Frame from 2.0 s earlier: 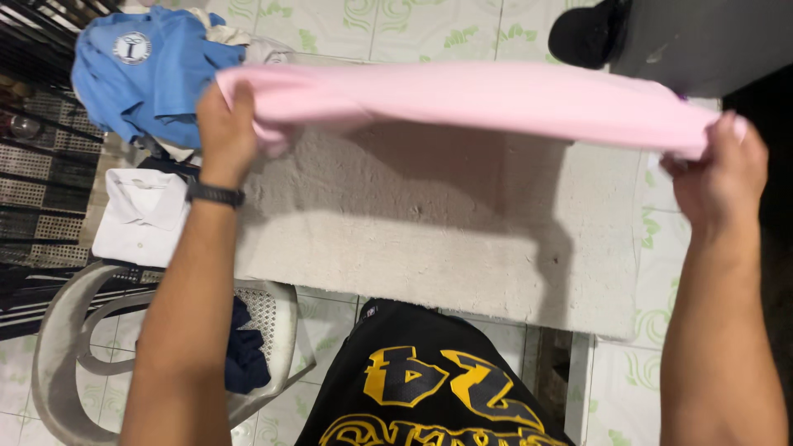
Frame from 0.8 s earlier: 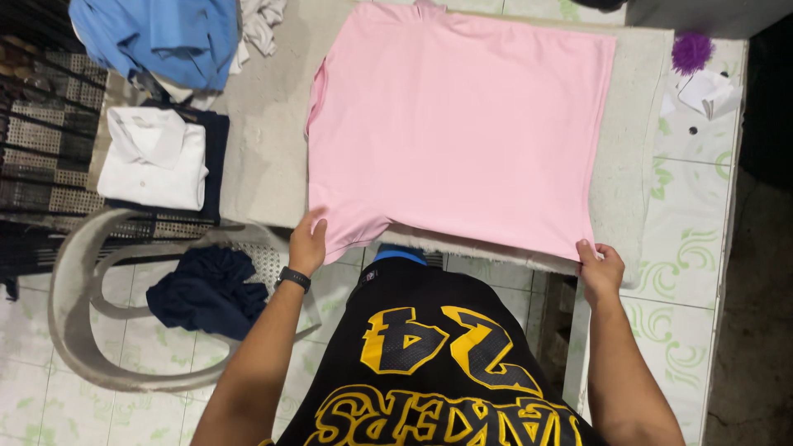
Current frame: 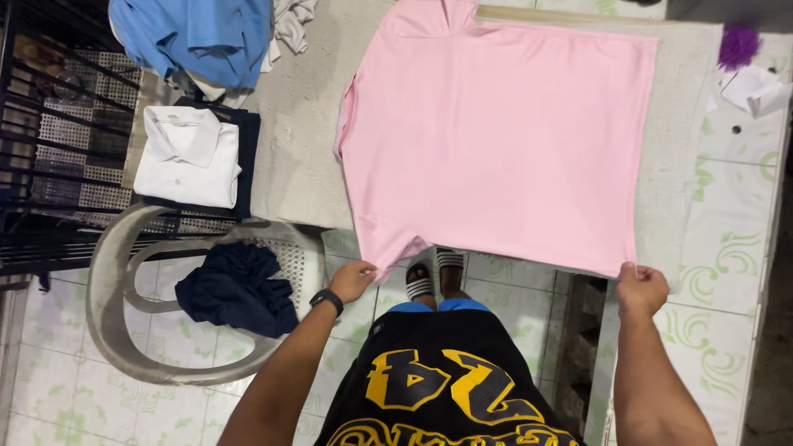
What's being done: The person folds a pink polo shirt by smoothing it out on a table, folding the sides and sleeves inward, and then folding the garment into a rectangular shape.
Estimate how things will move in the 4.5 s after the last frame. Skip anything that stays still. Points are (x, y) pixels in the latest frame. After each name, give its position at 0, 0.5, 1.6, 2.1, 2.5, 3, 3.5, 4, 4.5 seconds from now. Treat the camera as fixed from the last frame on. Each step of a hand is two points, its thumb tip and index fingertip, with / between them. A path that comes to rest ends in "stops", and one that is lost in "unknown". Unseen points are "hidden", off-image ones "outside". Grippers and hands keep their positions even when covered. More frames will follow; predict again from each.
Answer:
pink polo shirt: (496, 142) (502, 131) (500, 162) (515, 165) (499, 139) (483, 126) (476, 133) (523, 179) (514, 174)
left hand: (374, 274)/(374, 267) (369, 201)/(361, 188) (354, 183)/(336, 181) (360, 167)/(346, 156) (356, 153)/(351, 145) (352, 150)/(337, 135) (358, 208)/(334, 195) (382, 263)/(364, 245) (381, 266)/(378, 268)
right hand: (627, 260)/(636, 267) (562, 240)/(602, 222) (593, 105)/(645, 82) (416, 211)/(411, 182) (370, 114)/(372, 95) (360, 108)/(368, 98) (372, 196)/(365, 159) (421, 279)/(412, 269) (613, 291)/(625, 290)

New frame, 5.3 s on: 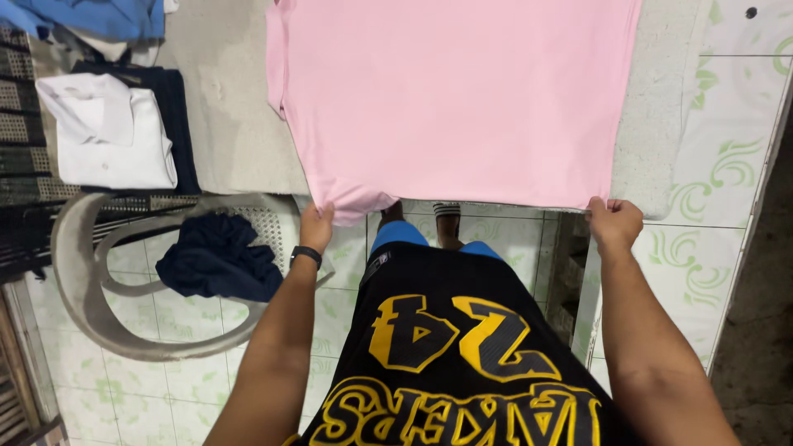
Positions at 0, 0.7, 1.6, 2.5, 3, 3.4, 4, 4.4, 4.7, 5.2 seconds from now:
pink polo shirt: (452, 87) (428, 92) (472, 78) (455, 65) (422, 69) (419, 68) (409, 51) (404, 43) (408, 43) (412, 45)
left hand: (335, 206)/(333, 204) (325, 235)/(308, 211) (336, 117)/(341, 116) (329, 179)/(314, 171) (333, 174)/(319, 163) (321, 171)/(311, 164) (324, 165)/(308, 167) (327, 168)/(313, 165) (325, 168)/(320, 170) (323, 167)/(319, 174)
right hand: (595, 200)/(602, 207) (602, 214)/(608, 207) (633, 138)/(638, 147) (432, 185)/(415, 165) (415, 194)/(394, 162) (414, 191)/(389, 162) (382, 86)/(378, 49) (379, 81)/(398, 33) (397, 88)/(398, 38) (382, 65)/(399, 34)

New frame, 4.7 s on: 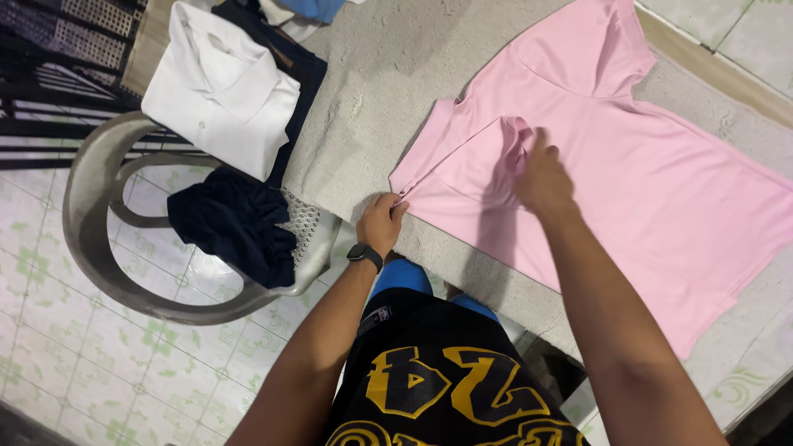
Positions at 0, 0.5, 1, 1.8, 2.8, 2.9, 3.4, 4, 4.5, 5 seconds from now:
pink polo shirt: (595, 183) (596, 187) (600, 186) (641, 217) outside outside outside (693, 302) (640, 267) (623, 246)
left hand: (405, 204)/(398, 202) (405, 203)/(396, 206) (412, 200)/(398, 190) (442, 214)/(420, 172) outside outside (593, 440)/(649, 399) outside (388, 202)/(365, 182) (366, 180)/(346, 172)
right hand: (517, 173)/(543, 130) (515, 146)/(546, 128) (522, 148)/(542, 128) (476, 224)/(510, 174) (607, 323)/(648, 331) (610, 325)/(649, 333) (610, 330)/(641, 333) (635, 331)/(661, 340) (626, 323)/(639, 328) (627, 330)/(623, 335)

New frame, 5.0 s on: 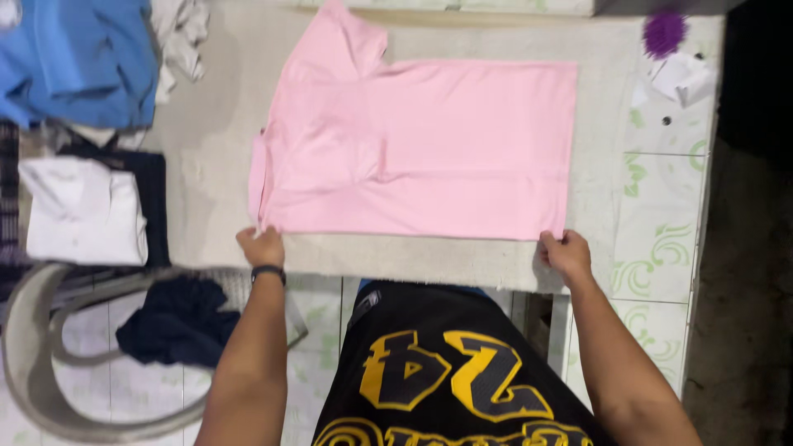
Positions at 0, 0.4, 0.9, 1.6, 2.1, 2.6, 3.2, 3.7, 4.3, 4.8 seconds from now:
pink polo shirt: (418, 149) (422, 149) (422, 152) (433, 147) (435, 143) (433, 144) (421, 142) stops
left hand: (271, 227)/(253, 229) (264, 229)/(258, 228) (261, 230)/(257, 229) (289, 216)/(273, 210) (433, 229)/(432, 208) (440, 230)/(435, 202) (456, 248)/(431, 198) (414, 225)/(381, 198) (346, 247)/(311, 227) (351, 215)/(323, 188)
right hand: (545, 233)/(549, 240) (553, 233)/(550, 242) (554, 243)/(553, 252) (548, 239)/(556, 236) (556, 202)/(562, 183) (537, 205)/(546, 194) (496, 221)/(514, 190) (488, 248)/(503, 211) (416, 236)/(412, 194) (411, 248)/(397, 209)

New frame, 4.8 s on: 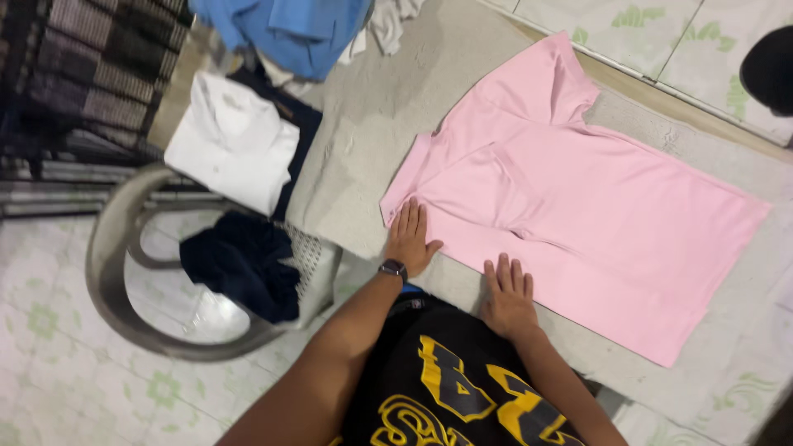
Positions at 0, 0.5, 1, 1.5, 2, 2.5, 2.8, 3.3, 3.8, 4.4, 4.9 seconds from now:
left hand: (443, 246)/(427, 208) (478, 192)/(469, 156) (466, 201)/(477, 201) (435, 229)/(431, 203) (443, 228)/(445, 201) (446, 234)/(450, 205) (441, 238)/(443, 209) (440, 236)/(443, 204) (443, 222)/(441, 197) (460, 243)/(450, 201) (457, 234)/(464, 206)
right hand: (487, 304)/(490, 262) (474, 307)/(478, 262) (471, 300)/(480, 262) (486, 240)/(502, 245) (493, 234)/(524, 232) (494, 230)/(498, 224) (498, 229)/(504, 218) (500, 231)/(509, 217) (502, 228)/(507, 221) (511, 218)/(514, 218) (471, 251)/(490, 233)

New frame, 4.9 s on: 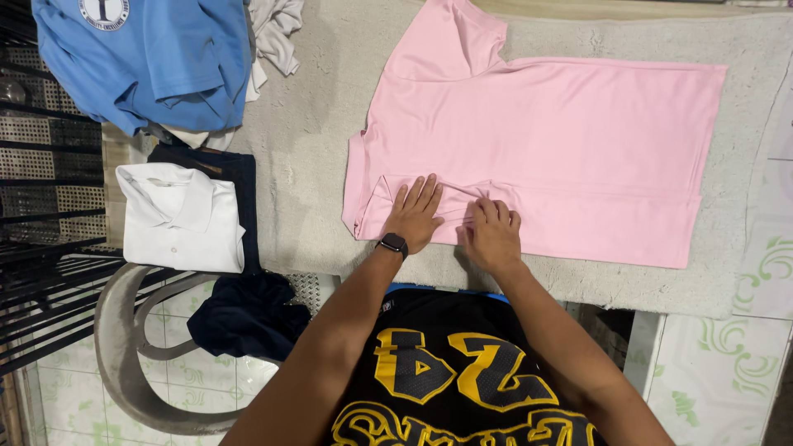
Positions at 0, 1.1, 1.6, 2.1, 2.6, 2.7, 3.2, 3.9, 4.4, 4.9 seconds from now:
pink polo shirt: (530, 156) (545, 153) (545, 153) (545, 153) (545, 153) (545, 153) (545, 153) (545, 153) (562, 131) (555, 127)
left hand: (442, 216)/(440, 185) (448, 223)/(442, 188) (448, 224)/(441, 188) (442, 218)/(432, 184) (453, 252)/(433, 221) (446, 248)/(421, 220) (402, 197)/(376, 177) (447, 130)/(434, 92) (439, 45)/(413, 3) (405, 55)/(413, 38)
right hand: (462, 229)/(475, 204) (497, 227)/(522, 197) (477, 232)/(497, 195) (533, 245)/(552, 204) (593, 221)/(621, 185) (589, 217)/(621, 178) (578, 193)/(608, 156) (594, 133)/(624, 99) (679, 98)/(690, 87) (698, 121)/(695, 119)

